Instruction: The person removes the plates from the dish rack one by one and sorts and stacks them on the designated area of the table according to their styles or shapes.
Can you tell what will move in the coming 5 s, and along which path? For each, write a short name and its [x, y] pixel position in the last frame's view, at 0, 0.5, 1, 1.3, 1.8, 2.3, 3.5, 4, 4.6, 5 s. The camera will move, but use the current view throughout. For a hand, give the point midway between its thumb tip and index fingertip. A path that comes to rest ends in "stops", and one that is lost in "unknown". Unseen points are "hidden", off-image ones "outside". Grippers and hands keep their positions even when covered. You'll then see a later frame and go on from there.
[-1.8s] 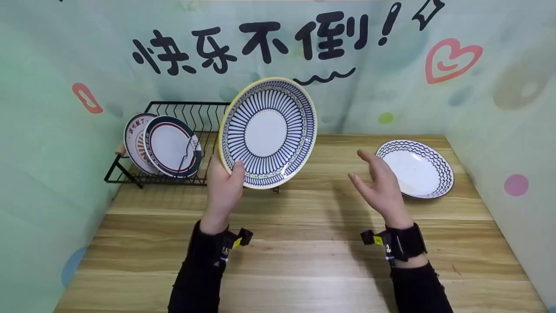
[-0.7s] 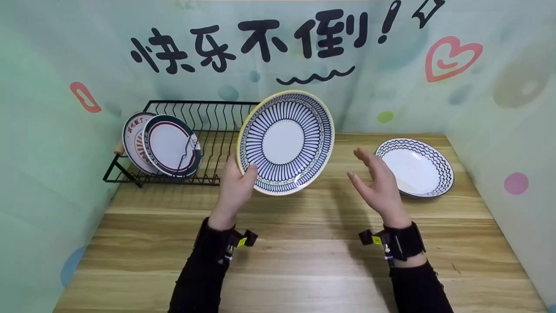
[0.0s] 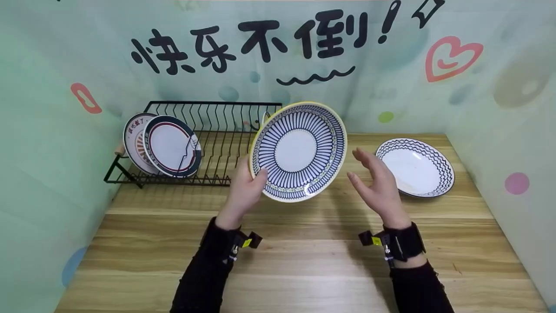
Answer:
blue-striped plate with yellow rim: [297, 151] [307, 160] [316, 170] [318, 174] [320, 176] [323, 178] [351, 160] [366, 154] [386, 149] [396, 149]
left hand: [268, 153] [275, 158] [281, 164] [285, 167] [287, 167] [292, 170] [276, 158] [268, 155] [256, 151] [249, 148]
right hand: [351, 155] [351, 154] [351, 155] [355, 160] [358, 164] [364, 164] [392, 157] [405, 156] [422, 159] [433, 162]

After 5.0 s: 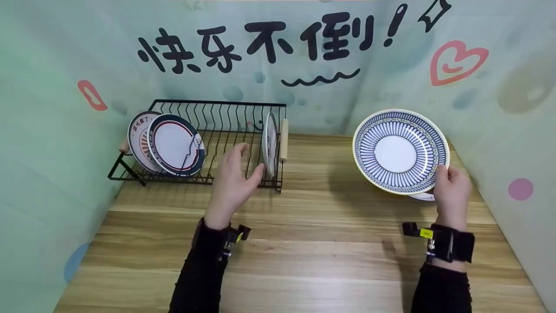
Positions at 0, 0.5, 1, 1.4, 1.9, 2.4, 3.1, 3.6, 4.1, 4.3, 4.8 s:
blue-striped plate with yellow rim: [400, 152] [412, 156] [418, 160] [419, 164] [420, 167] stops
left hand: [253, 148] [247, 147] [245, 147] [244, 147] [243, 148] [243, 148] [244, 148] [250, 149] [258, 148] [262, 146] [265, 142]
right hand: [437, 166] [446, 171] [451, 177] [453, 182] [455, 185] [449, 185] [451, 184] [453, 183] [450, 182] [449, 184] [449, 190]

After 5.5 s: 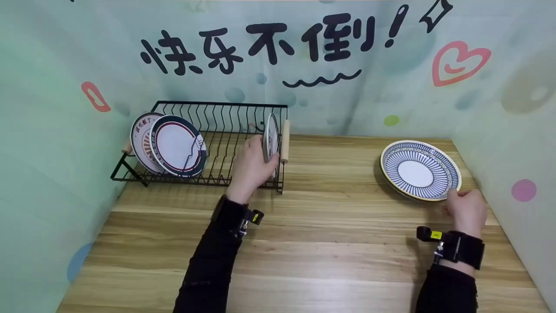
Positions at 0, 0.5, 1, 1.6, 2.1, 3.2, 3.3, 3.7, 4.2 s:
navy-rimmed white plate with large red Chinese characters: [271, 144] [271, 144] [271, 144] [271, 144] [271, 144] [272, 143] [272, 141] [269, 137] [263, 131]
left hand: [269, 141] [271, 139] [270, 140] [270, 139] [270, 142] [267, 143] [265, 140] [257, 133] [249, 131]
right hand: [452, 188] [456, 178] [447, 163] [427, 158] [411, 157] [391, 160] [391, 160] [388, 160] [381, 159]

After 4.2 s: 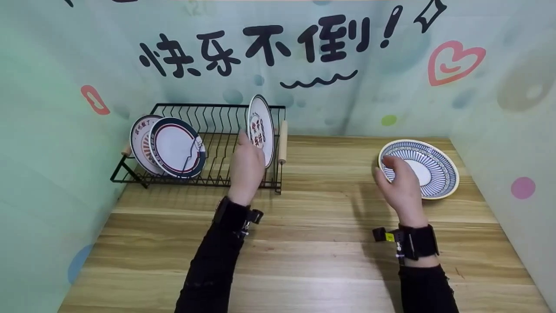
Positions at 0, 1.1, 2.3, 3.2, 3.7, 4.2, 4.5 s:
navy-rimmed white plate with large red Chinese characters: [261, 131] [265, 125] [302, 148] [316, 159] [321, 163] stops
left hand: [247, 131] [248, 135] [278, 151] [290, 157] stops
right hand: [379, 158] [373, 156] [361, 157] [352, 160] [351, 167] stops

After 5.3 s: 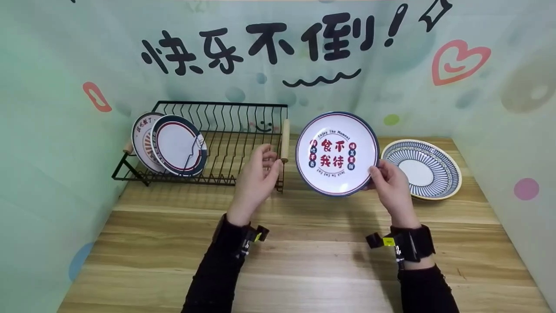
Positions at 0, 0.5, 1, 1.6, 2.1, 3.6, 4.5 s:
navy-rimmed white plate with large red Chinese characters: [337, 154] [340, 154] [341, 157] [341, 161] [340, 164] [340, 175] [339, 177]
left hand: [274, 146] [263, 143] [256, 142] [252, 142] [247, 142] [237, 142] [235, 142]
right hand: [367, 160] [370, 162] [369, 163] [368, 167] [367, 170] [365, 179] [362, 181]

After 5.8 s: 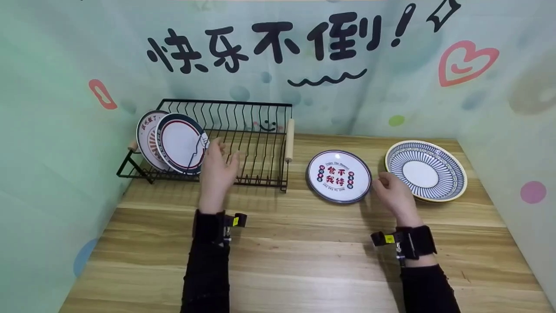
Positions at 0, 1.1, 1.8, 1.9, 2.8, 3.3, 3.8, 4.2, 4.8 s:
left hand: [228, 139] [206, 137] [195, 138] [193, 137] [176, 137] [174, 138] [171, 137] [166, 134] [158, 138]
right hand: [377, 172] [379, 162] [379, 159] [379, 158] [380, 159] [380, 159] [376, 160] [367, 163] [358, 165]

